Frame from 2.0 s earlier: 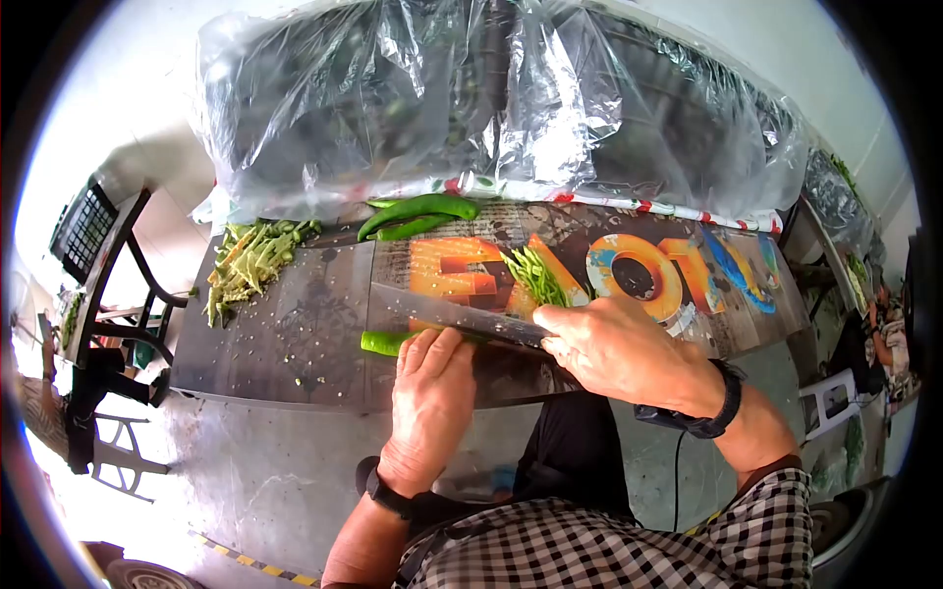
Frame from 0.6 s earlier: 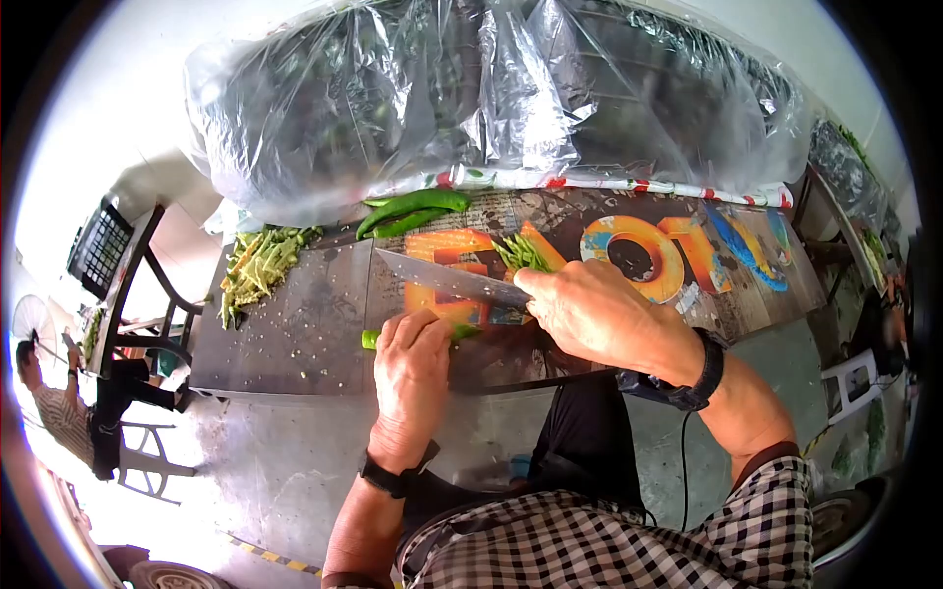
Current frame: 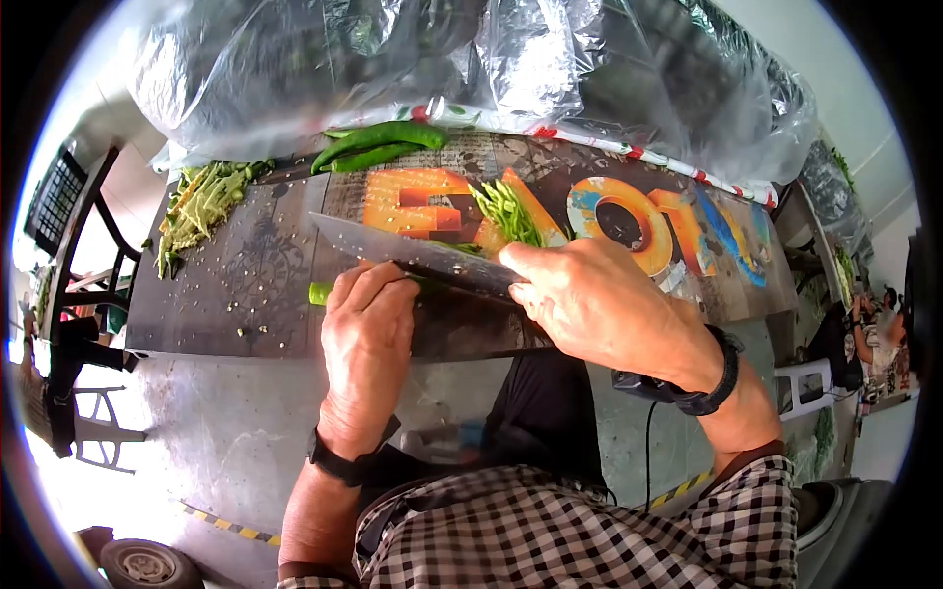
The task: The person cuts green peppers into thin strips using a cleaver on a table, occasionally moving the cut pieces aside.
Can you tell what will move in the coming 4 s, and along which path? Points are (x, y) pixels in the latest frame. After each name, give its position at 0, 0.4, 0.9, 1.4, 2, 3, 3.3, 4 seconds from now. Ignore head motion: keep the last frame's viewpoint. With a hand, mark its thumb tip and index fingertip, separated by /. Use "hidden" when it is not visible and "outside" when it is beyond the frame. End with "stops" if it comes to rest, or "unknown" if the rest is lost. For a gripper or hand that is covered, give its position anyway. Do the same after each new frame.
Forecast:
steel cleaver: (427, 261) (419, 256) (382, 238) (418, 246) (353, 239) (433, 251) (419, 252) (396, 254)
green pepper: (368, 293) (365, 291) (360, 294) (366, 290) (345, 297) (425, 290) (425, 293) hidden
right hand: (520, 295)/(530, 281) (519, 290)/(529, 282) (466, 268)/(474, 269) (517, 290)/(524, 282) (434, 269)/(438, 261) (533, 290)/(539, 291) (522, 293)/(533, 294) (483, 291)/(486, 279)

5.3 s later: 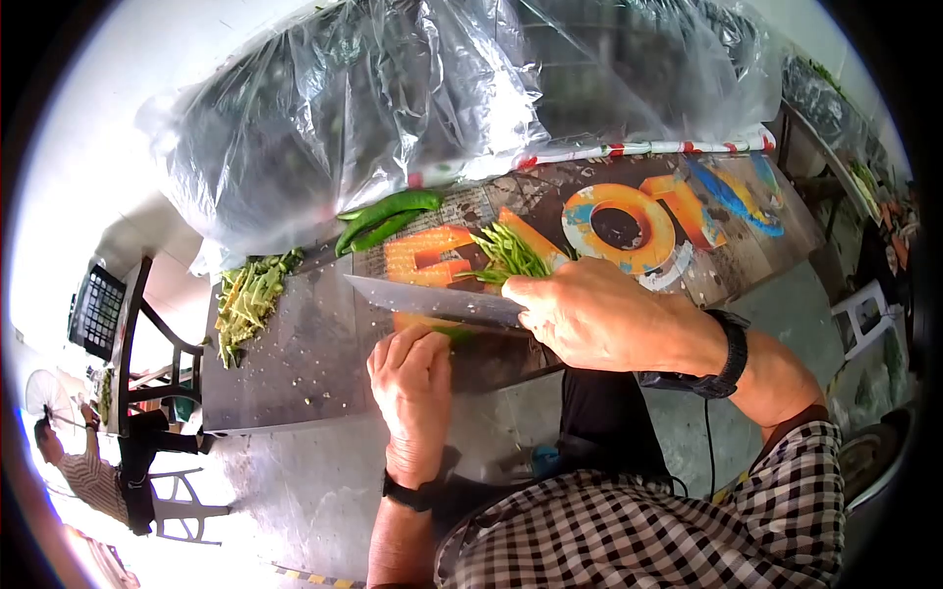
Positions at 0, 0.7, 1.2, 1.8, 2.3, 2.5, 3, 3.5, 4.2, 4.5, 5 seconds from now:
steel cleaver: (442, 303) (425, 315) (423, 301) (446, 289) (433, 311) (414, 309) (434, 291) (420, 312) (429, 285) (417, 298) (400, 320)
green pepper: (454, 334) (450, 342) (447, 338) (450, 339) (450, 340) (448, 336) (448, 338) (448, 340) (445, 341) (442, 342) (437, 344)
right hand: (535, 319)/(539, 312) (514, 334)/(517, 323) (507, 318)/(514, 310) (534, 314)/(543, 299) (519, 321)/(530, 319) (500, 323)/(509, 319) (516, 308)/(525, 293) (502, 329)/(510, 313) (511, 302)/(517, 288) (504, 316)/(510, 298) (493, 341)/(496, 330)

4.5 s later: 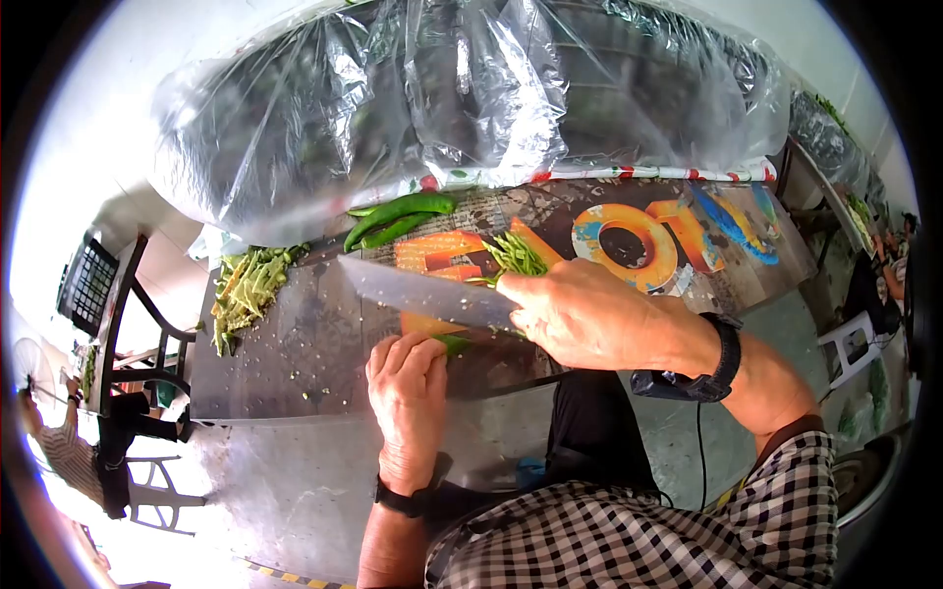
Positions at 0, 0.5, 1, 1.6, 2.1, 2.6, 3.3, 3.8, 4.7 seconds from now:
steel cleaver: (436, 297) (415, 319) (393, 318) (432, 300) (457, 282) (434, 304) (376, 305) (444, 275) (397, 293)
green pepper: (451, 345) (446, 346) (447, 345) (448, 343) (449, 332) (445, 333) (451, 329) (456, 326) hidden
left hand: (439, 359)/(439, 346) (435, 361)/(436, 347) (430, 355)/(431, 348) (433, 352)/(436, 342) (433, 345)/(438, 332) (432, 345)/(435, 336) (431, 348)/(435, 337) (436, 333)/(440, 322) (435, 336)/(436, 330)
right hand: (521, 321)/(528, 304) (507, 346)/(511, 334) (473, 343)/(477, 333) (506, 315)/(509, 310) (533, 305)/(538, 295) (517, 321)/(526, 320) (451, 319)/(452, 310) (519, 298)/(528, 289) (471, 307)/(477, 299)

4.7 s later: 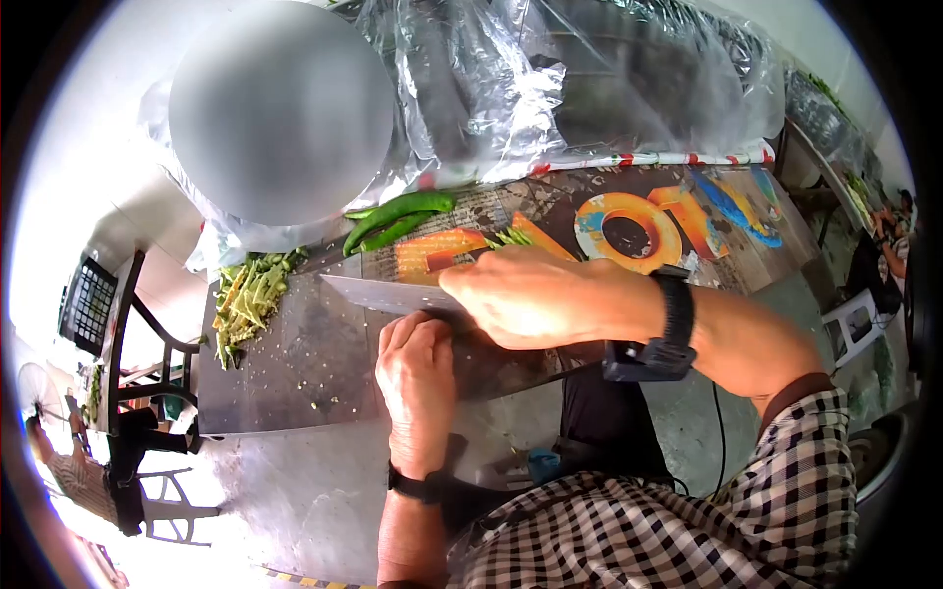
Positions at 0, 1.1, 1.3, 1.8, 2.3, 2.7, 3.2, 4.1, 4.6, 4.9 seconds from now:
steel cleaver: (401, 297) (472, 270) (446, 291) (421, 289) (419, 303) (390, 301) (427, 279) (384, 303) (421, 290) (411, 297)
green pepper: hidden (451, 327) (449, 327) (445, 328) (442, 326) (438, 322) (443, 331) (440, 330) (438, 330) (431, 332)
left hand: (442, 338)/(443, 333) (438, 341)/(439, 330) (438, 343)/(437, 329) (430, 346)/(435, 333) (432, 346)/(435, 331) (430, 346)/(435, 333) (431, 344)/(432, 335) (431, 344)/(432, 333) (430, 349)/(430, 336) (426, 354)/(431, 342)
right hand: (478, 308)/(483, 299) (540, 284)/(543, 275) (521, 302)/(523, 294) (509, 306)/(513, 303) (510, 325)/(508, 314) (470, 316)/(475, 310) (507, 301)/(512, 292) (467, 320)/(470, 311) (505, 307)/(508, 300) (500, 312)/(503, 307)

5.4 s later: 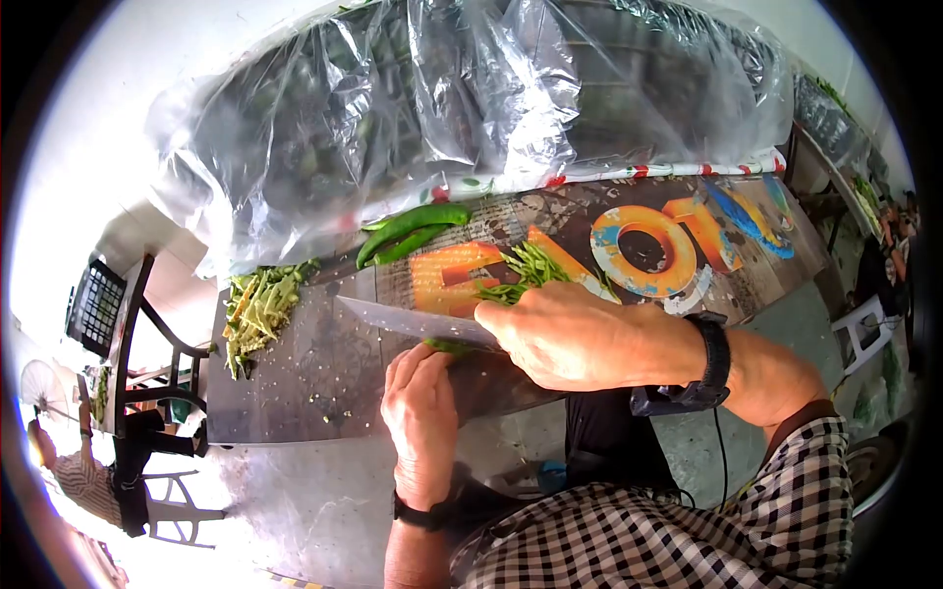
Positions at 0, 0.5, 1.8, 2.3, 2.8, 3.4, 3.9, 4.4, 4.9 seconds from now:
steel cleaver: (423, 324) (371, 322) (409, 318) (461, 296) (444, 316) (410, 314) (447, 293) (434, 319) (395, 318)
green pepper: (442, 346) hidden (451, 361) (465, 346) (460, 342) (454, 341) (456, 345) (454, 343) (448, 342)
left hand: (439, 371)/(445, 356) (441, 369)/(445, 359) (441, 370)/(445, 359) (457, 358)/(458, 350) (456, 374)/(460, 350) stops
right hand: (515, 346)/(522, 340) (447, 337)/(446, 324) (486, 327)/(488, 319) (542, 321)/(541, 314) (529, 337)/(536, 330) (490, 336)/(495, 327) (526, 316)/(532, 308) (529, 342)/(531, 335) (475, 338)/(477, 324)

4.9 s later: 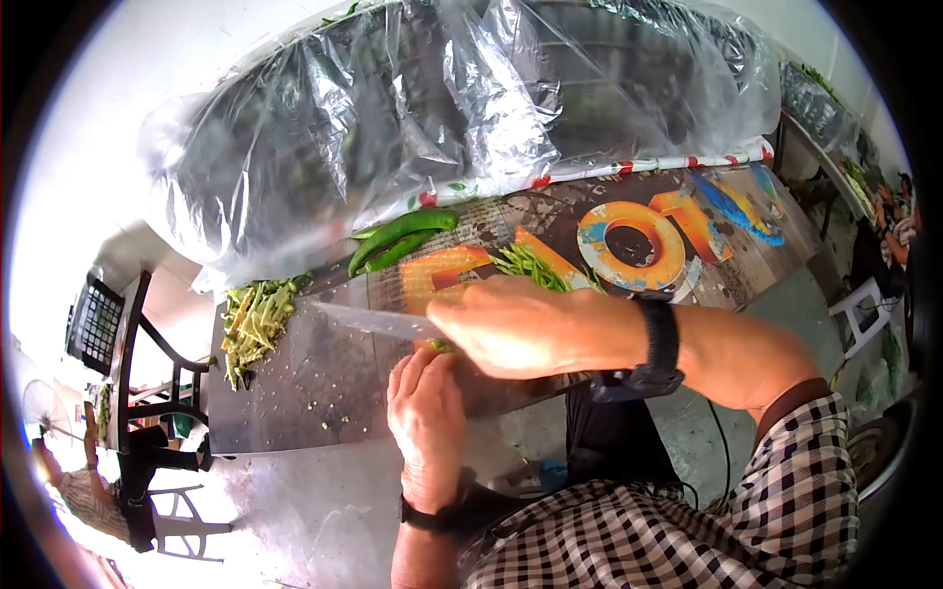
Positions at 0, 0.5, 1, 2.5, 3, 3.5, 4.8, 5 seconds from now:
steel cleaver: (386, 322) (424, 321) (395, 328) (392, 324) (422, 323) (391, 318) (404, 318) (443, 283)
green pepper: (439, 345) (449, 350) (441, 348) (445, 351) (453, 356) (446, 353) (454, 361) (455, 362)
right hand: (464, 339)/(466, 325) (505, 338)/(512, 327) (480, 347)/(479, 333) (464, 332)/(470, 326) (500, 342)/(506, 332) (466, 338)/(468, 327) (483, 342)/(497, 348) (506, 297)/(506, 292)

